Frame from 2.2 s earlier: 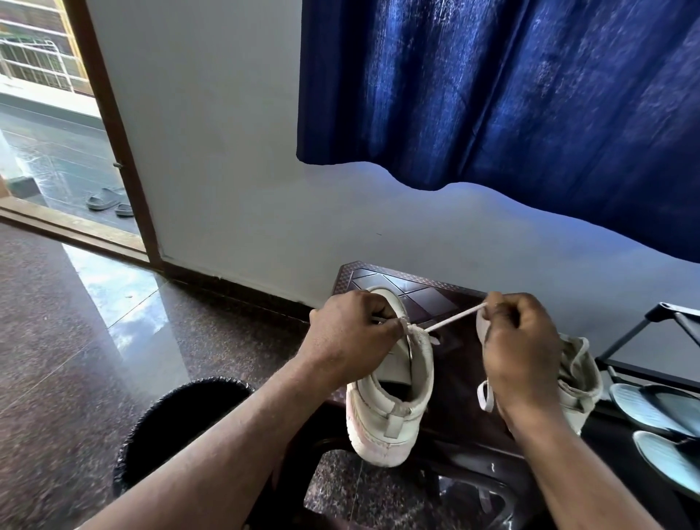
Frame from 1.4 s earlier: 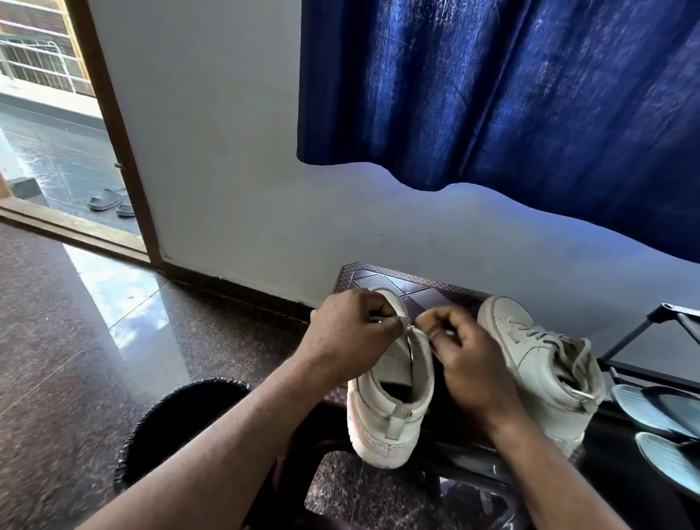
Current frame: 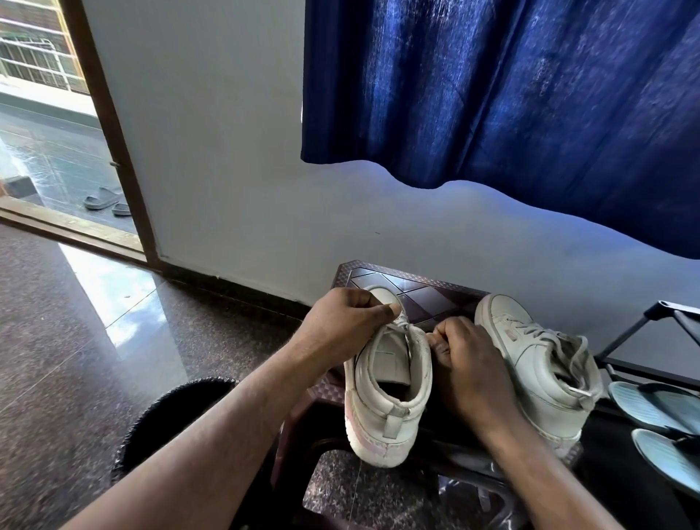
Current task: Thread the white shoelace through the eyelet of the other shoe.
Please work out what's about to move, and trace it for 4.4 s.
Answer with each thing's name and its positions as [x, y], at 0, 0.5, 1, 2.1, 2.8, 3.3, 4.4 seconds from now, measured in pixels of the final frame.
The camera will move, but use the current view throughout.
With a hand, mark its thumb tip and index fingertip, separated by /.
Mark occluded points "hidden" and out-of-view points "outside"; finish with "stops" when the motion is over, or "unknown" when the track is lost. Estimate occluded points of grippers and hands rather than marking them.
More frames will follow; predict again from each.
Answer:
white shoelace: [402, 323] [402, 325] [408, 329] [465, 258] [455, 271] [450, 278] [394, 314]
left hand: [402, 305]/[388, 327] [381, 314]/[366, 336] [377, 316]/[369, 335] [455, 267]/[460, 281] [445, 264]/[455, 272] [440, 271]/[442, 289] [395, 322]/[371, 325]
right hand: [427, 336]/[436, 348] [425, 320]/[413, 343] [419, 329]/[411, 338] [489, 257]/[482, 252] [467, 269]/[467, 261] [463, 273]/[464, 268] [404, 310]/[402, 303]

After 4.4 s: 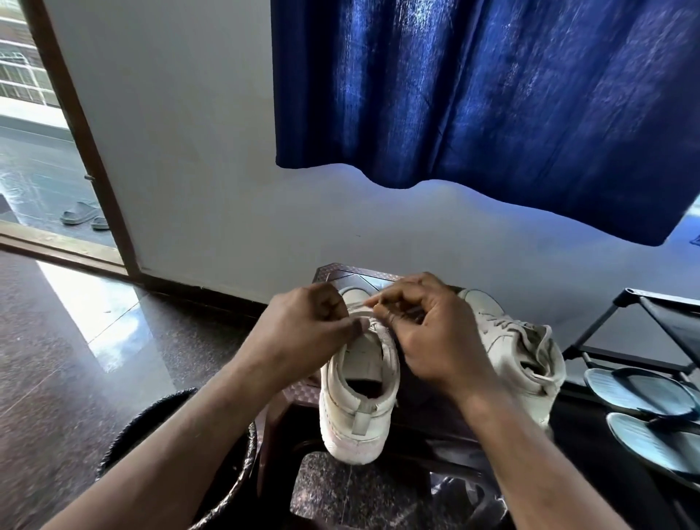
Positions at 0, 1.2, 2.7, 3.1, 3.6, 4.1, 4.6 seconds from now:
white shoelace: [363, 313] [338, 307] [363, 303] [372, 303] [370, 306] [351, 321] [319, 339]
left hand: [365, 320]/[342, 325] [344, 320]/[333, 332] [337, 333]/[325, 343] [335, 328]/[329, 341] [329, 342]/[311, 351] [337, 351]/[324, 348] [308, 367]/[286, 373]
right hand: [373, 308]/[370, 301] [351, 335]/[349, 331] [373, 290]/[379, 277] [393, 280]/[390, 269] [393, 293]/[389, 277] [362, 307]/[360, 296] [360, 313]/[362, 304]

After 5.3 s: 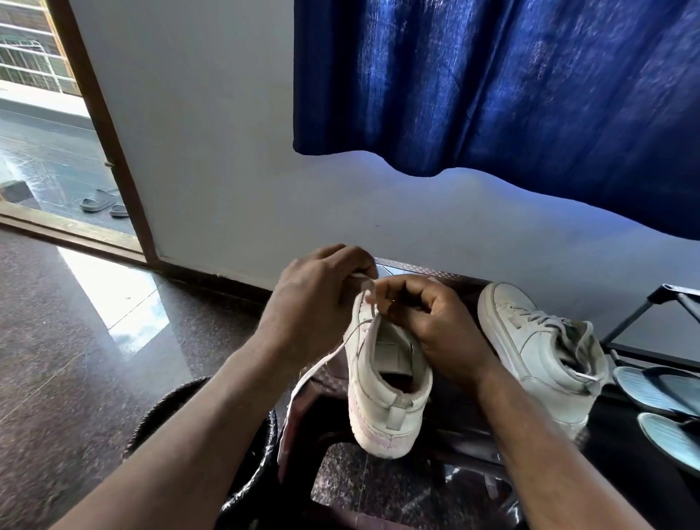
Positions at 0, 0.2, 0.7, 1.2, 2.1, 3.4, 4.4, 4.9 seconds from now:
white shoelace: [359, 326] [373, 317] [442, 276] [373, 315] [418, 257] [416, 287] [422, 322] [426, 322]
white sneaker: [388, 374] [389, 373] [390, 372] [390, 374] [390, 374] [390, 374] [404, 383] [405, 385]
left hand: [362, 280]/[374, 275] [389, 277]/[395, 270] [403, 298]/[398, 317] [407, 286]/[404, 302] [399, 271]/[402, 276] [407, 287]/[417, 288] [407, 315]/[412, 300] [413, 319]/[414, 294]
right hand: [377, 303]/[373, 294] [380, 301]/[379, 300] [539, 223]/[531, 221] [408, 270]/[401, 305] [447, 250]/[438, 276] [415, 305]/[415, 297] [429, 340]/[421, 338] [432, 344]/[427, 337]

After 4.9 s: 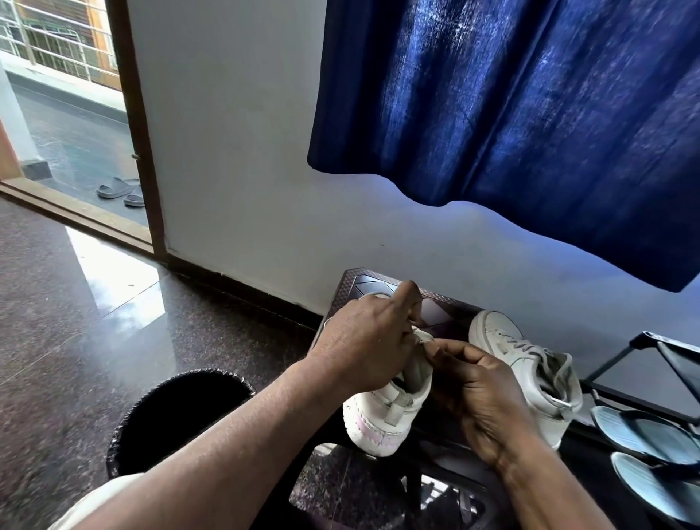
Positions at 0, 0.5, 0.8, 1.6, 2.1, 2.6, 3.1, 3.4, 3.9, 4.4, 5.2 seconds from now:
white shoelace: [421, 335] [415, 330] [443, 330] [439, 331] [437, 333] [403, 325] [400, 327] [400, 327] [398, 328] [405, 329] [418, 333]
white sneaker: [396, 391] [390, 389] [387, 386] [385, 380] [384, 379] [392, 376] stops
left hand: [410, 331]/[413, 309] [405, 328]/[407, 312] [401, 332]/[402, 317] [410, 328]/[398, 315] [417, 324]/[397, 311] [414, 309]/[396, 295] [389, 289]/[382, 283] [391, 297]/[385, 282] [372, 280]/[369, 278] [392, 292]/[385, 288] [407, 313]/[398, 311]
right hand: [425, 355]/[421, 349] [417, 354]/[417, 344] [465, 337]/[467, 328] [456, 312]/[448, 329] [452, 317]/[442, 330] [419, 332]/[414, 330] [443, 326]/[444, 334] [430, 330]/[427, 338] [426, 332]/[421, 345] [429, 359]/[434, 368] [430, 354]/[426, 339]

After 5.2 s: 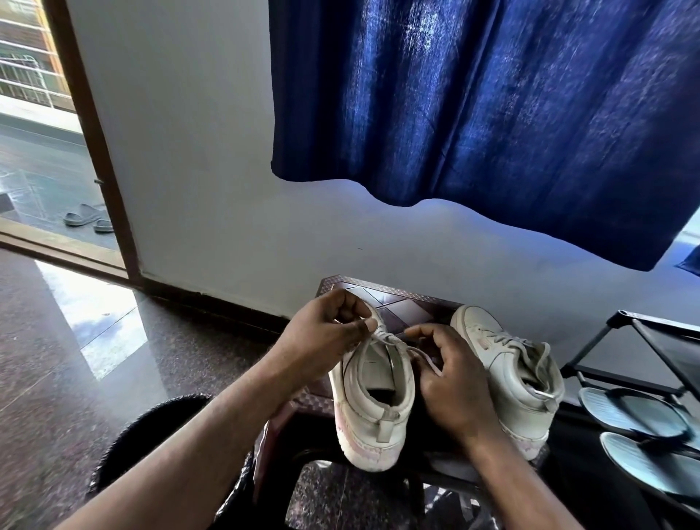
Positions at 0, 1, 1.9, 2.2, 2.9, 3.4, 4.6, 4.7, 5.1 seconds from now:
white shoelace: [392, 340] [381, 334] [381, 334] [375, 332] [364, 329] [357, 327] [507, 207] [529, 174] [565, 83]
left hand: [380, 320]/[371, 318] [340, 339]/[346, 322] [372, 355]/[368, 343] [382, 354]/[364, 345] [352, 361]/[364, 326] [343, 329]/[335, 349] [435, 32]/[474, 54] [452, 3]/outside outside
right hand: [409, 358]/[404, 343] [406, 365]/[391, 344] [389, 346]/[392, 324] [369, 368]/[371, 342] [380, 323]/[388, 325] [384, 326]/[386, 329] [577, 31]/[551, 35] outside outside

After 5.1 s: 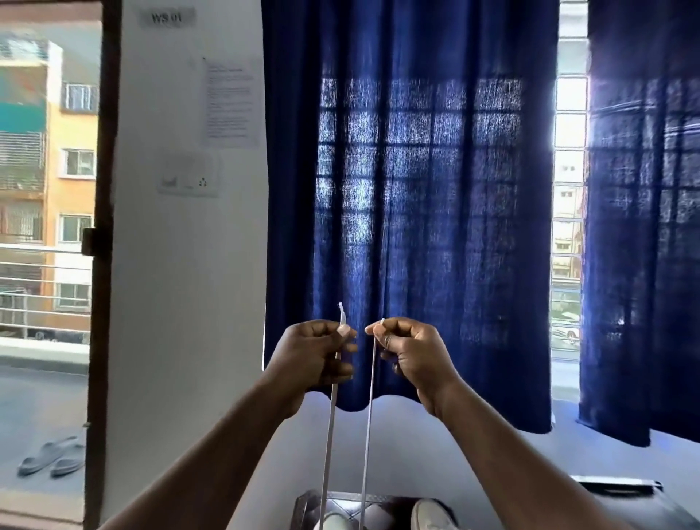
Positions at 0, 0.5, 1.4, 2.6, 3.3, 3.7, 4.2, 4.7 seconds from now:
white shoelace: [369, 415] [377, 399] outside outside outside outside [371, 464] [368, 383]
white sneaker: [336, 523] outside outside outside outside outside outside hidden
left hand: [347, 329]/[353, 338] [359, 310]/[360, 315] outside outside outside outside [342, 408]/[333, 390] [350, 303]/[351, 304]
right hand: [381, 333]/[369, 333] [394, 318]/[380, 313] outside outside outside outside [373, 391]/[364, 391] [374, 301]/[363, 293]

